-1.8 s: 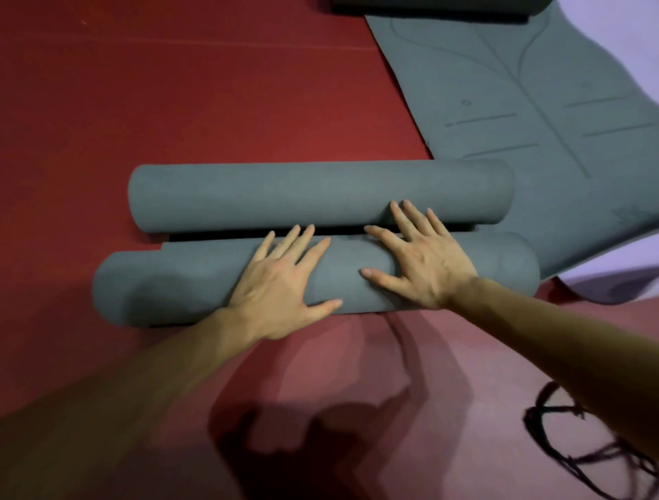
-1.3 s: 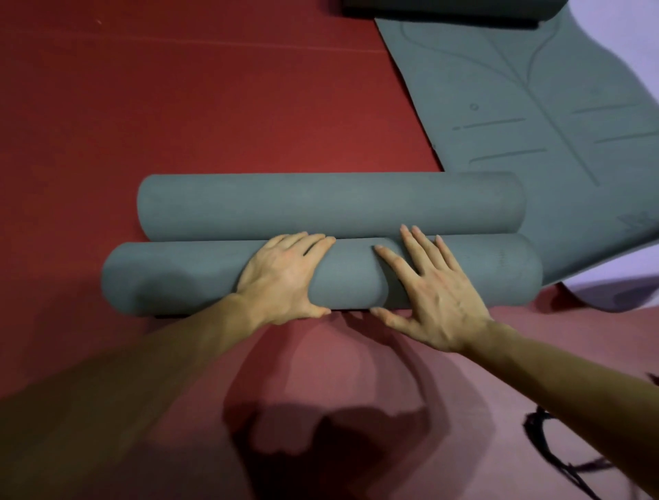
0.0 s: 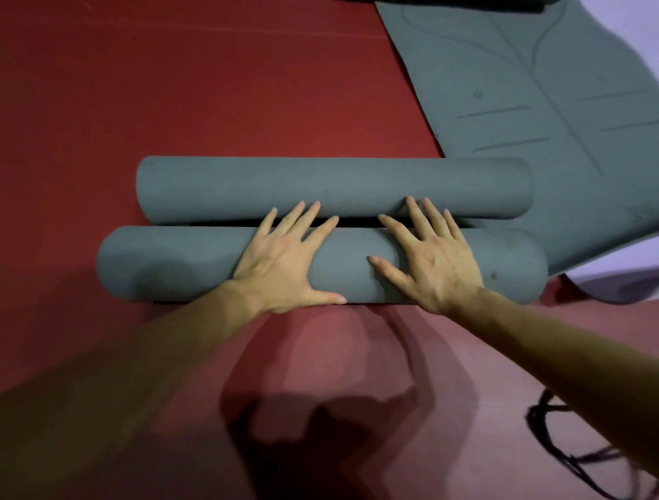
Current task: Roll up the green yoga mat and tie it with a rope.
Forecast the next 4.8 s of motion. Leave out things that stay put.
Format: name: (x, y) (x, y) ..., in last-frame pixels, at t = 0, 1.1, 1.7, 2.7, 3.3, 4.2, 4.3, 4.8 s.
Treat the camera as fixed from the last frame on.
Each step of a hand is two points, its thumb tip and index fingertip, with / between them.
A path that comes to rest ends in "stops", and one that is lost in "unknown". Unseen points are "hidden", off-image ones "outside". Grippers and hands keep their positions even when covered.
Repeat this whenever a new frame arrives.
green yoga mat: (327, 249) (326, 296) (327, 270) (328, 251) (327, 297) (326, 260) (326, 257) (324, 226)
left hand: (347, 296)/(333, 213) (333, 360)/(337, 268) (342, 311)/(336, 241) (328, 308)/(335, 224) (335, 353)/(338, 265) (342, 282)/(339, 221) (341, 274)/(341, 226) (345, 277)/(342, 184)
right hand: (372, 259)/(384, 218) (367, 316)/(367, 272) (371, 286)/(371, 240) (365, 300)/(374, 236) (365, 297)/(369, 252) (372, 286)/(375, 235) (376, 275)/(377, 231) (380, 283)/(381, 218)

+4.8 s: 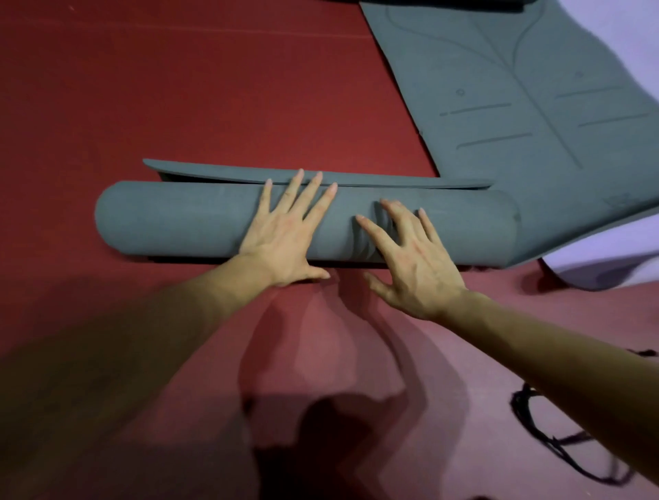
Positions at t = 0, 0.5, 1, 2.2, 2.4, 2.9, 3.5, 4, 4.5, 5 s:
green yoga mat: (311, 222) (308, 241) (279, 233) (331, 234) (325, 215) outside hidden hidden hidden hidden
black rope loop: (556, 433) (556, 433) (556, 433) (550, 332) (549, 273) hidden hidden hidden hidden hidden
left hand: (333, 272)/(327, 180) (309, 281)/(326, 199) (427, 302)/(459, 218) (471, 319)/(481, 226) (483, 298)/(493, 193) outside unknown
right hand: (367, 277)/(366, 213) (371, 286)/(369, 226) (452, 283)/(469, 244) (549, 308)/(549, 298) (544, 260)/(554, 248) unknown

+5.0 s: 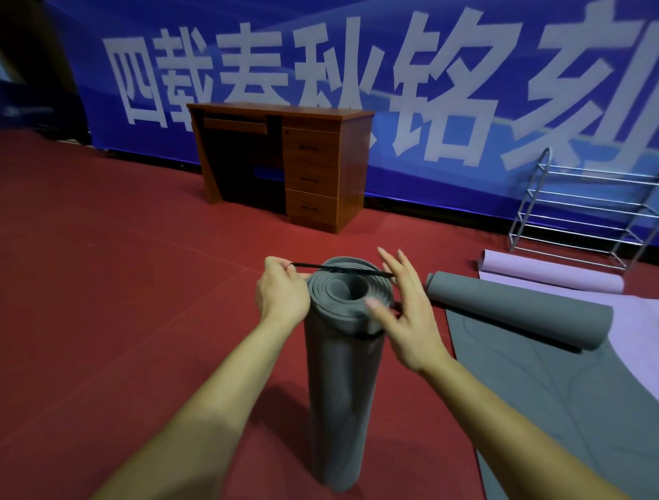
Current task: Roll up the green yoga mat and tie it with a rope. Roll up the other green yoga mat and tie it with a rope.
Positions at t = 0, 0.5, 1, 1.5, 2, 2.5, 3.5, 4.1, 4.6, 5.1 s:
green yoga mat: (344, 376) (340, 371) (333, 373) (325, 371) (327, 366) (324, 366) (290, 378) (230, 447) (238, 450) (275, 436)
black rope loop: (345, 270) (343, 279) (332, 283) (329, 284) (327, 357) (323, 395) (291, 377) (245, 430) (255, 440) (264, 449)
left hand: (286, 266)/(289, 266) (289, 298)/(298, 295) (314, 304)/(306, 293) (317, 332)/(286, 314) (299, 345)/(278, 352) (279, 379)/(277, 394) (289, 365)/(277, 324) (251, 438)/(236, 410) (263, 439)/(250, 425) (444, 491)/(440, 476)
right hand: (361, 300)/(376, 253) (356, 261)/(346, 260) (347, 325)/(347, 272) (339, 305)/(367, 272) (348, 366)/(364, 373) (353, 401)/(352, 395) (292, 340)/(323, 344) (269, 455)/(280, 442) (297, 479)/(301, 444) outside

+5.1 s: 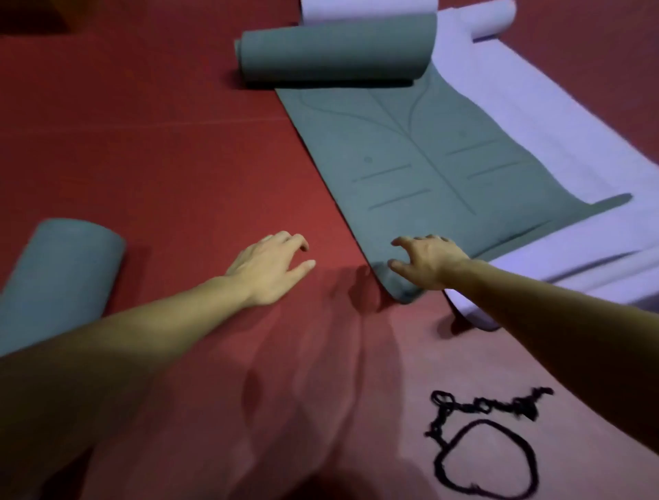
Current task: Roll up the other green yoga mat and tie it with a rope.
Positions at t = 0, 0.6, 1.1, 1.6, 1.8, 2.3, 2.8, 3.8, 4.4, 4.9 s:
green yoga mat: (402, 134) (382, 146) (338, 203) (340, 217) (342, 214) (343, 214) (343, 222) (343, 225) (337, 232) (338, 232)
black rope loop: (37, 367) (64, 367) stops
left hand: (313, 262)/(306, 251) (337, 301)/(346, 266) (208, 392)/(230, 371) (259, 368)/(264, 355) (252, 366)/(273, 355) (266, 384)/(271, 358) (277, 356)/(285, 335) (276, 350)/(274, 319) (268, 367)/(262, 347) (271, 343)/(276, 325)
right hand: (385, 265)/(393, 239) (342, 291)/(341, 287) (401, 377)/(389, 355) (409, 369)/(407, 358) (420, 357)/(404, 351) (406, 364)/(401, 346) (407, 349)/(404, 339) (406, 343)/(399, 316) (414, 358)/(404, 334) (405, 358)/(408, 321)

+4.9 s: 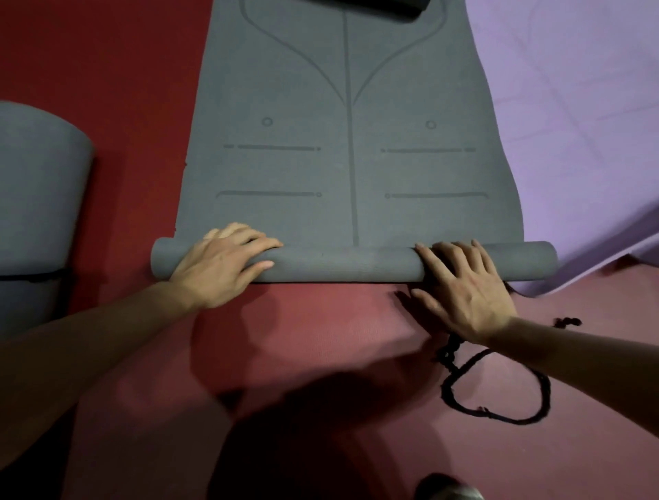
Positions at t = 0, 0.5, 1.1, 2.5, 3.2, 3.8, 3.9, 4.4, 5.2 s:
green yoga mat: (350, 129) (349, 131) (347, 130) (339, 135) (341, 123) (321, 148) (320, 148) (318, 142) (313, 127)
left hand: (269, 261)/(275, 243) (275, 270)/(272, 229) (265, 285)/(268, 254) (289, 266)/(279, 217) (292, 246)/(285, 198) (271, 316)/(260, 270) (272, 310)/(256, 266) (278, 283)/(263, 238) (285, 265)/(268, 208)
right hand: (420, 282)/(426, 243) (415, 246)/(421, 220) (419, 284)/(424, 240) (396, 247)/(402, 213) (386, 221)/(396, 199) (388, 308)/(390, 261) (386, 300)/(387, 257) (380, 285)/(379, 241) (367, 261)/(368, 210)

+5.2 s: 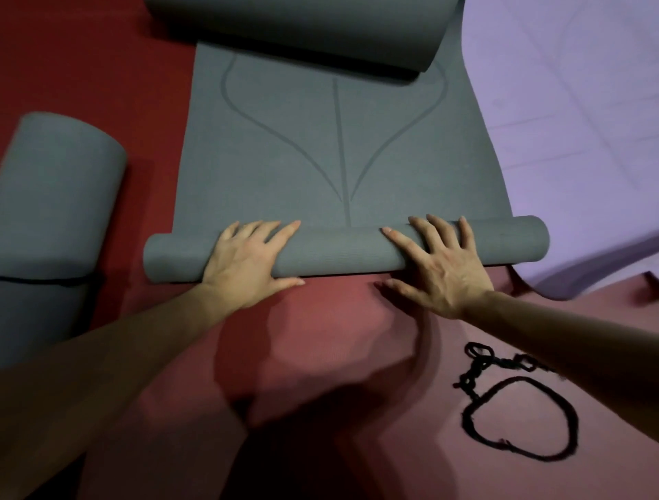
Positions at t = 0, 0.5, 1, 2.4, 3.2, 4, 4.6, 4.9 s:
green yoga mat: (340, 144) (337, 166) (328, 164) (329, 145) (325, 179) (320, 176) (319, 169) (319, 167)
left hand: (305, 281)/(290, 222) (295, 319)/(281, 273) (306, 324)/(299, 263) (292, 282)/(294, 234) (287, 333)/(290, 277) (295, 347)/(306, 295) (294, 318)/(300, 255) (296, 304)/(295, 244)
right hand: (389, 281)/(390, 228) (398, 334)/(394, 271) (382, 311)/(383, 256) (376, 272)/(377, 229) (381, 339)/(380, 278) (376, 331)/(377, 265) (382, 321)/(377, 253) (380, 321)/(375, 254)

